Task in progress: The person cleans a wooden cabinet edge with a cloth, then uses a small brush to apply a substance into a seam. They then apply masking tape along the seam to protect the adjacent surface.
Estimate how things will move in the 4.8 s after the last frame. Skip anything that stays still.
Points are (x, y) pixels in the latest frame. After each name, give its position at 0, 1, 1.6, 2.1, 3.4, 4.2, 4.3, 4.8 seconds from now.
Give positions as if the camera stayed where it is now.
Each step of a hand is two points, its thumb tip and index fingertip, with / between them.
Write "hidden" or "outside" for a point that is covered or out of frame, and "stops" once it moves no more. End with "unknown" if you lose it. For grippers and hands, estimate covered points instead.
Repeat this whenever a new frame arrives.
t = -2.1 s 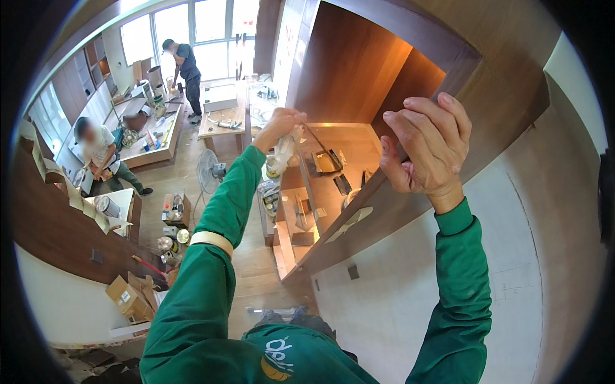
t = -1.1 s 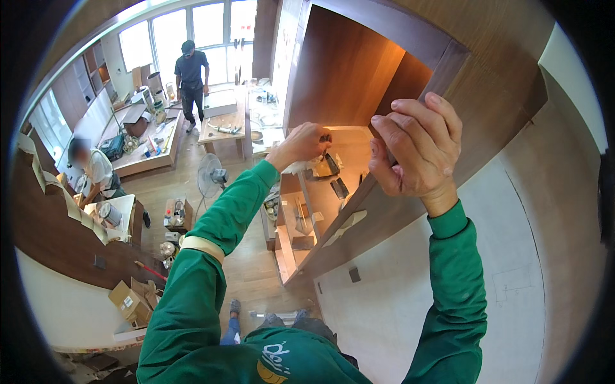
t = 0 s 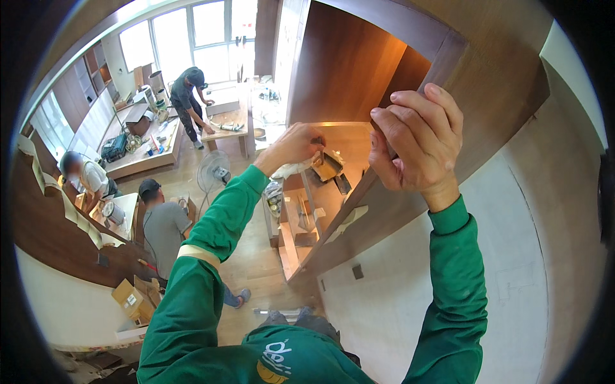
small thin paintbrush: (319, 147) (317, 154) (299, 146) (295, 143) (319, 177) (513, 199) (507, 182) (501, 158)
stained white cloth: (291, 168) (289, 173) (269, 170) (264, 165) (253, 243) hidden hidden hidden
left hand: (319, 147)/(322, 144) (314, 149)/(317, 146) (292, 142)/(294, 139) (288, 136)/(289, 134) (268, 285)/(272, 288) (417, 123)/(365, 87) (416, 121)/(371, 89) (392, 115)/(364, 106)
right hand: (385, 134)/(377, 114) (381, 136)/(376, 118) (381, 132)/(380, 120) (382, 133)/(376, 116) (305, 241)/(332, 217) (519, 200)/(516, 181) (514, 181)/(510, 164) (506, 161)/(505, 142)

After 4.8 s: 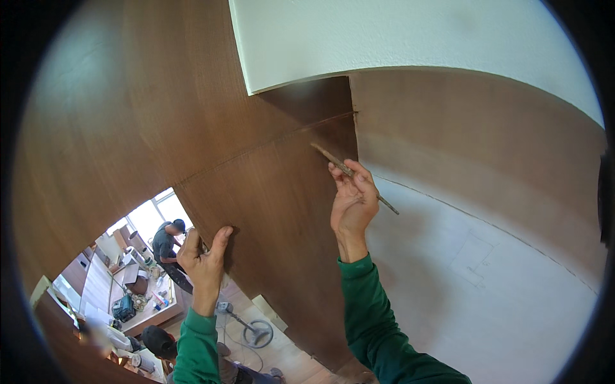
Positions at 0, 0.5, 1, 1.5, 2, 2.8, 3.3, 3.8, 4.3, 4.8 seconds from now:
small thin paintbrush: (355, 178) (347, 173) (341, 174) (340, 173) (346, 174) (368, 158) (362, 152) stops
right hand: (360, 176)/(348, 161) (347, 167)/(338, 152) (341, 170)/(332, 154) (341, 168)/(333, 153) (347, 167)/(339, 151) (371, 159)/(354, 142) (360, 152)/(347, 139) stops

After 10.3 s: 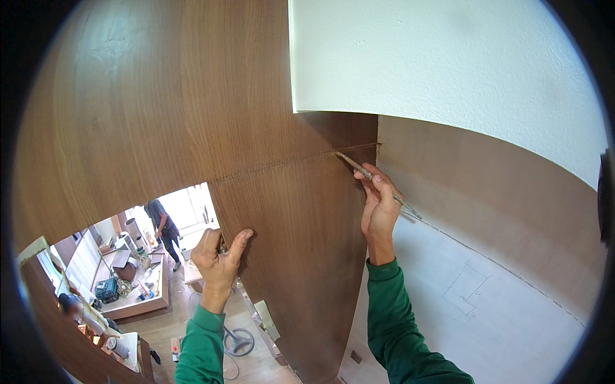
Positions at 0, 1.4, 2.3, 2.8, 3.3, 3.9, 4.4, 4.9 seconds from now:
small thin paintbrush: (380, 183) (385, 183) (398, 242) (318, 237) (309, 240) (306, 241) (313, 243) (306, 243)
stained white cloth: hidden hidden hidden (199, 359) (231, 382) (245, 252) (287, 253) (278, 254)
left hand: (247, 232)/(224, 243) (249, 233)/(226, 241) (248, 234)/(222, 246) (175, 335)/(179, 340) (210, 369)/(217, 369) (233, 237)/(243, 236) (297, 254)/(301, 250) (238, 279)/(238, 275)
right hand: (378, 177)/(367, 172) (384, 176)/(376, 173) (406, 241)/(399, 219) (307, 232)/(310, 211) (300, 236)/(306, 215) (296, 236)/(308, 213) (305, 241)/(317, 217) (296, 241)/(310, 218)

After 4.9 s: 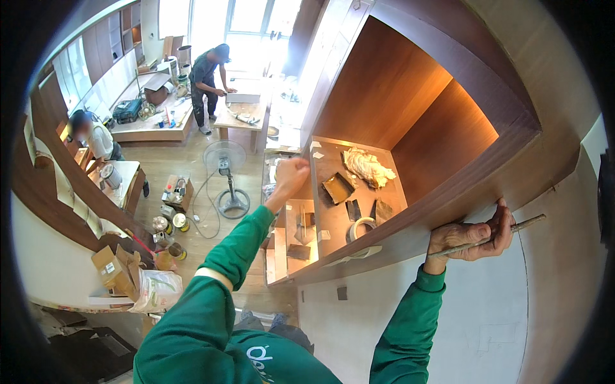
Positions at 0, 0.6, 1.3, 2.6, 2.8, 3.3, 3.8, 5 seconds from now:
small thin paintbrush: (490, 238) (488, 238) (486, 233) (260, 302) (278, 255) (337, 218) (343, 202) (359, 164)
stained white cloth: (368, 167) (375, 171) (365, 184) stops
left hand: (308, 166)/(308, 161) (383, 173)/(370, 154) (301, 189)/(295, 193) (290, 335)/(287, 331) (296, 335)/(294, 332) (293, 303)/(290, 283) (369, 266)/(345, 223) (375, 246)/(369, 234)
right hand: (490, 233)/(504, 216) (494, 230)/(511, 214) (483, 226)/(502, 212) (249, 297)/(245, 287) (278, 263)/(273, 250) (330, 216)/(326, 206) (334, 200)/(333, 194) (352, 163)/(357, 168)

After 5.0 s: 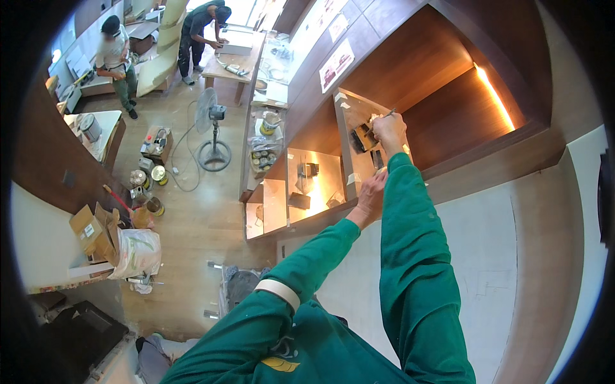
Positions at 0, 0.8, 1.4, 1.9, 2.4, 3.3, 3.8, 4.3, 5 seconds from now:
small thin paintbrush: (382, 119) (376, 119) (380, 116) (426, 148) (493, 211) (525, 204) (522, 207) (505, 172) (495, 168)
left hand: (398, 191)/(394, 180) (386, 188)/(385, 179) (387, 187)/(384, 181) (386, 196)/(382, 183) (395, 185)/(381, 167) (386, 180)/(370, 161) (391, 193)/(372, 167) (403, 192)/(392, 162) (384, 163)/(369, 148)
right hand: (377, 117)/(379, 122) (369, 123)/(371, 123) (375, 114)/(379, 119) (378, 107)/(377, 114) (494, 213)/(496, 195) (529, 200)/(529, 189) (524, 204)/(524, 192) (509, 183)/(508, 168) (501, 174)/(497, 168)

